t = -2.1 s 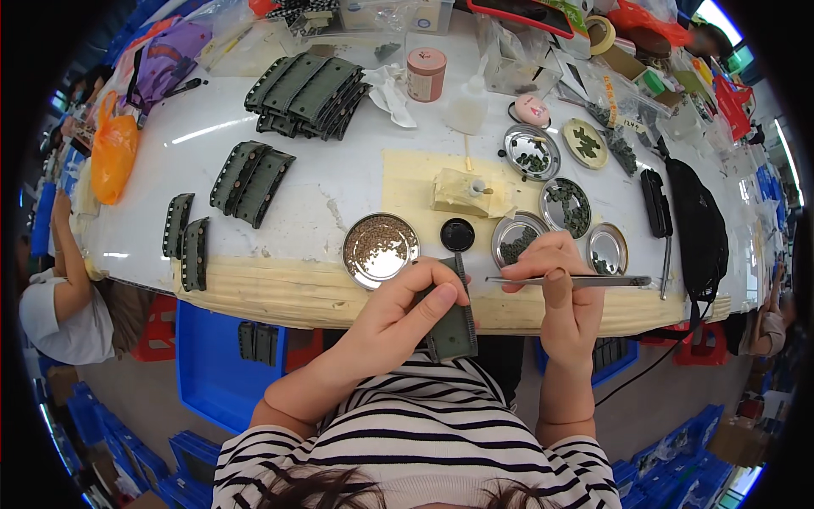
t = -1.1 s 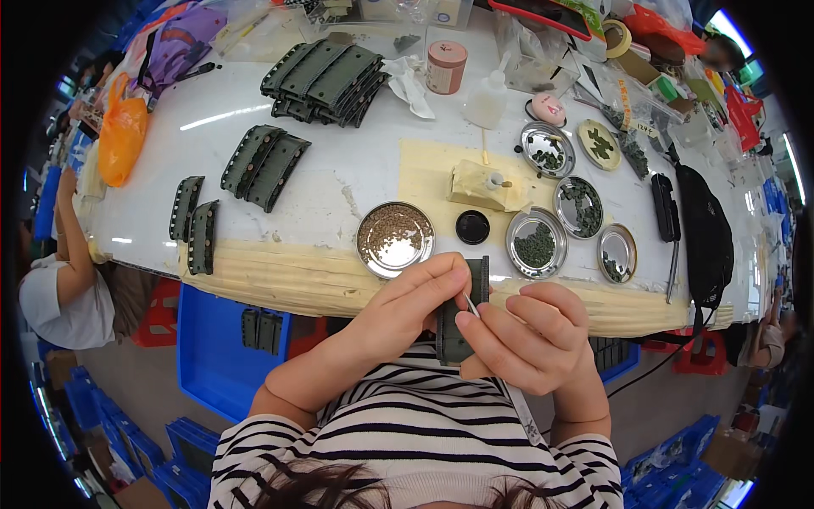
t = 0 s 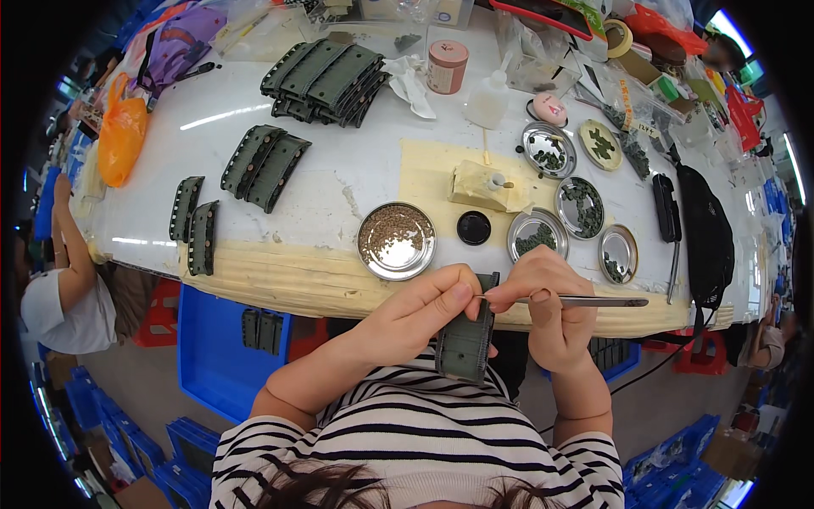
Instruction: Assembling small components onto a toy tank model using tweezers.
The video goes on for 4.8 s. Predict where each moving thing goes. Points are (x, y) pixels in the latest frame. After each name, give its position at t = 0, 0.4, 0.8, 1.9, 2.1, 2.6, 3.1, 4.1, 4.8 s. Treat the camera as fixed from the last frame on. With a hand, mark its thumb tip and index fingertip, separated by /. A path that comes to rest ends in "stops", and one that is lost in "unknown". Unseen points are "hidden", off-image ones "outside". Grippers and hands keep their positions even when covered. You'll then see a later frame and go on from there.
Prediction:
dark green toy tank hull: (467, 331) (465, 332) (464, 334) (400, 272) (394, 274) (379, 263) (383, 258) (397, 262) (394, 261)
metal tweezers: (563, 300) (564, 299) (562, 298) (552, 254) (543, 250) (536, 248) (560, 270) (540, 298) (535, 302)
left hand: (462, 280)/(466, 316) (460, 279)/(462, 316) (459, 276)/(461, 317) (392, 275)/(392, 204) (380, 269)/(382, 216) (367, 250)/(372, 215) (369, 246)/(380, 214) (386, 253)/(397, 220) (387, 253)/(397, 221)
right hand: (527, 289)/(496, 297) (521, 294)/(496, 294) (519, 293)/(494, 293) (513, 235)/(500, 232) (502, 232)/(494, 226) (498, 230)/(493, 227) (518, 248)/(502, 242) (491, 289)/(472, 279) (486, 286)/(468, 275)

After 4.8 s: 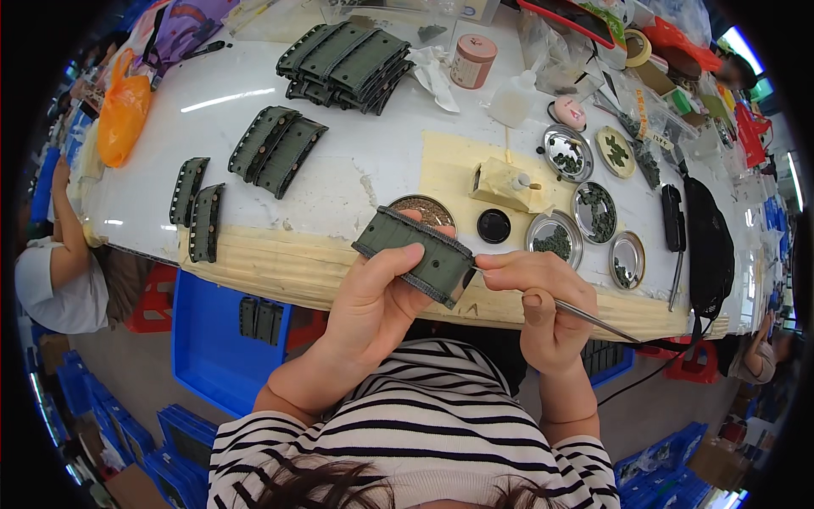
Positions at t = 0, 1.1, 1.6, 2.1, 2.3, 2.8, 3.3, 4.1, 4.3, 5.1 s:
dark green toy tank hull: (415, 256) (424, 263) (434, 262) (443, 271) (445, 276) (448, 273) (446, 269) (446, 272) (448, 266) (439, 253)
metal tweezers: (558, 304) (544, 352) (544, 354) (553, 363) (558, 368) (557, 364) (548, 363) (550, 359) (553, 353) (545, 356)
left hand: (408, 247)/(418, 214) (417, 255)/(429, 217) (419, 258)/(439, 216) (429, 260)/(449, 224) (432, 264)/(455, 230) (434, 261)/(458, 226) (433, 261)/(457, 223) (433, 260)/(455, 226) (433, 255)/(454, 217) (429, 249)/(453, 208)
right hand: (511, 287)/(493, 274) (483, 347)/(489, 305) (486, 353)/(497, 310) (494, 356)/(500, 322) (506, 384)/(500, 329) (495, 382)/(505, 326) (492, 380)/(502, 322) (492, 369)/(499, 324) (496, 364)/(503, 313) (505, 372)/(496, 320)

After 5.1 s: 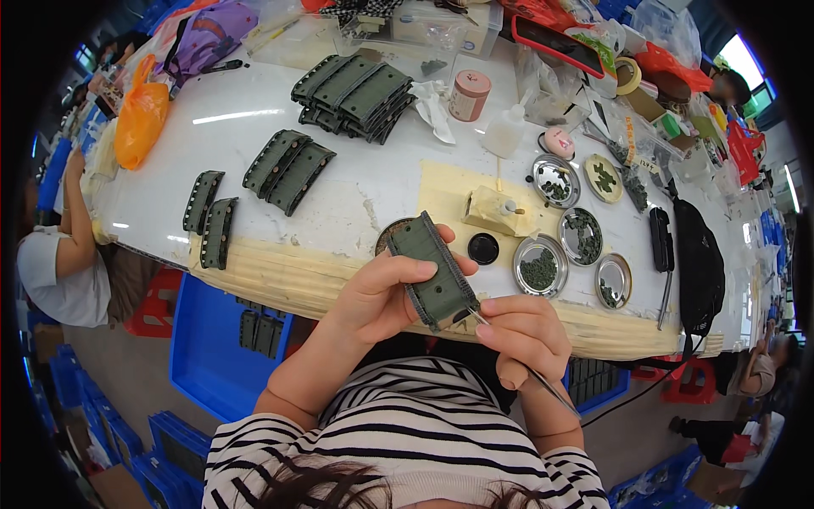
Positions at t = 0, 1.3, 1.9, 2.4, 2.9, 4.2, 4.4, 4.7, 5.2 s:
dark green toy tank hull: (431, 271) (436, 245) (425, 220) (349, 219) (366, 228) (431, 256) (429, 255) stops
metal tweezers: (525, 363) (576, 352) (546, 361) (514, 279) (488, 263) (536, 299) stops
left hand: (422, 267)/(446, 231) (377, 211)/(440, 196) (371, 198)/(441, 205) (351, 215)/(353, 173) (362, 225)/(355, 181) (430, 267)/(442, 281) (432, 269)/(442, 280) (436, 268)/(444, 279) (440, 269)/(445, 278)
right hand: (488, 376)/(480, 330) (563, 390)/(536, 320) (530, 385)/(506, 321) (471, 269)/(466, 263) (448, 258)/(455, 255) (504, 282)/(470, 270) stops

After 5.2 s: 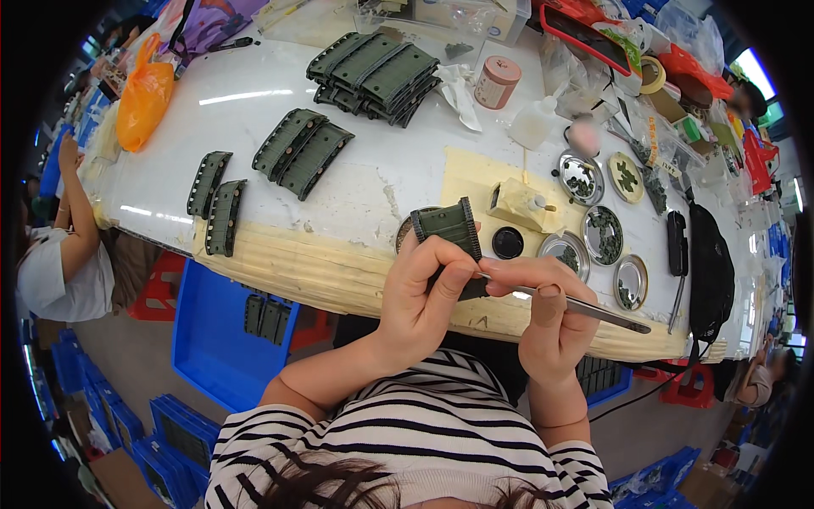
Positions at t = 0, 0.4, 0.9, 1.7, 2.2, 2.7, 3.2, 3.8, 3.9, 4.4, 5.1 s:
dark green toy tank hull: (450, 244) (451, 243) (428, 244) (428, 239) (442, 248) (440, 249) (440, 247) (449, 255) (451, 255) (466, 259) (476, 237)
metal tweezers: (567, 303) (568, 301) (581, 277) (588, 292) (570, 319) (565, 317) (561, 329) (545, 375) (543, 375) (592, 372) (568, 320)
left hand: (467, 265)/(470, 273) (470, 267)/(473, 267) (418, 252)/(427, 189) (406, 225)/(430, 199) (428, 233)/(446, 210) (428, 235)/(443, 208) (429, 238)/(441, 205) (435, 255)/(451, 200) (436, 255)/(451, 200) (402, 215)/(467, 200) (422, 206)/(484, 231)
right hand: (532, 283)/(499, 265) (544, 279)/(503, 270) (555, 253)/(536, 250) (556, 265)/(538, 258) (527, 304)/(504, 292) (521, 300)/(500, 292) (513, 306)/(496, 291) (485, 363)/(493, 320) (484, 366)/(493, 322) (583, 391)/(549, 340) (554, 331)/(534, 258)

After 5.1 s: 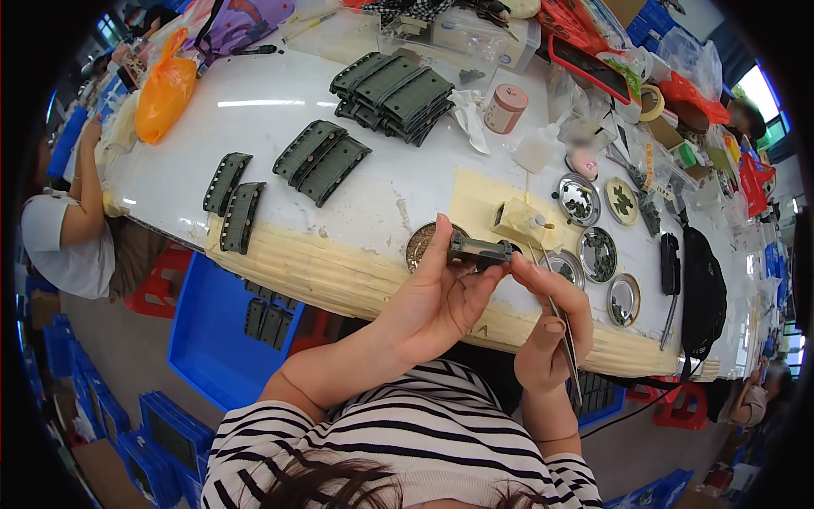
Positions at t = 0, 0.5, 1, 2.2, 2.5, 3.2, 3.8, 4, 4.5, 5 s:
dark green toy tank hull: (481, 251) (481, 251) (497, 311) (479, 318) (484, 314) (488, 308) (484, 305) stops
metal tweezers: (563, 324) (561, 321) (585, 340) (624, 246) (625, 303) (551, 366) (557, 364) (555, 362) (558, 362) (565, 358)
left hand: (432, 219)/(488, 245) (432, 220)/(483, 240) (452, 299)/(474, 225) (481, 305)/(502, 289) (486, 285)/(504, 306) (490, 280)/(481, 321) (494, 308)/(503, 267) (492, 311)/(501, 282) (490, 312)/(500, 285) (490, 312)/(504, 290)
right hand: (551, 332)/(533, 270) (552, 330)/(531, 277) (504, 357)/(573, 324) (604, 236)/(596, 239) (594, 292)/(585, 272) (500, 368)/(510, 321) (512, 350)/(528, 317) (512, 343)/(527, 313) (516, 347)/(530, 315) (523, 338)/(534, 312)

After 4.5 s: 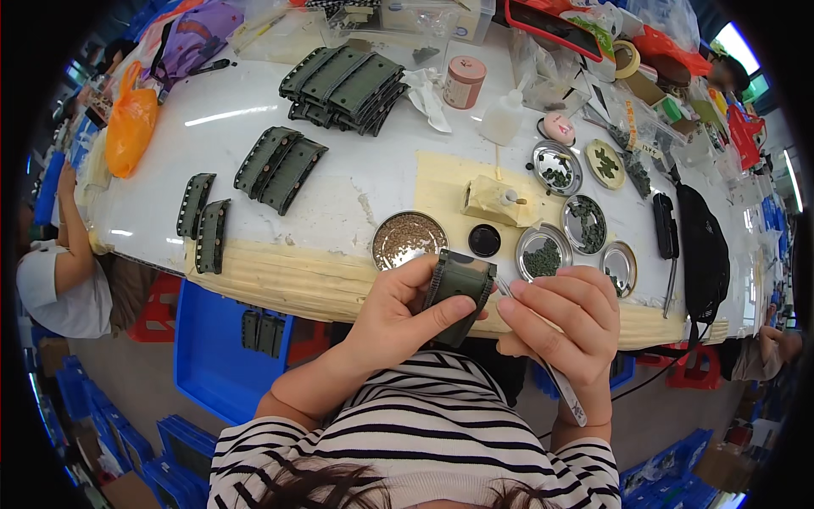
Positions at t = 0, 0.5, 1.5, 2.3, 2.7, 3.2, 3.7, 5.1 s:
dark green toy tank hull: (458, 296) (458, 301) (453, 299) (453, 307) (472, 341) (466, 330) (470, 323) (478, 291)
metal tweezers: (543, 352) (552, 347) (660, 285) (656, 272) (562, 348) (554, 353) (560, 351) (548, 360)
left hand: (466, 302)/(476, 272) (466, 303)/(481, 276) (463, 296)/(471, 274) (464, 296)/(477, 257) (476, 282)/(493, 318) (468, 281)/(474, 314) (473, 289)/(479, 317) (487, 313)/(481, 232)
right hand: (497, 339)/(506, 304) (503, 328)/(510, 301) (638, 269)/(633, 266) (635, 259)/(629, 261) (505, 362)/(507, 318) (496, 370)/(498, 322) (500, 366)/(502, 321) (490, 350)/(495, 315)

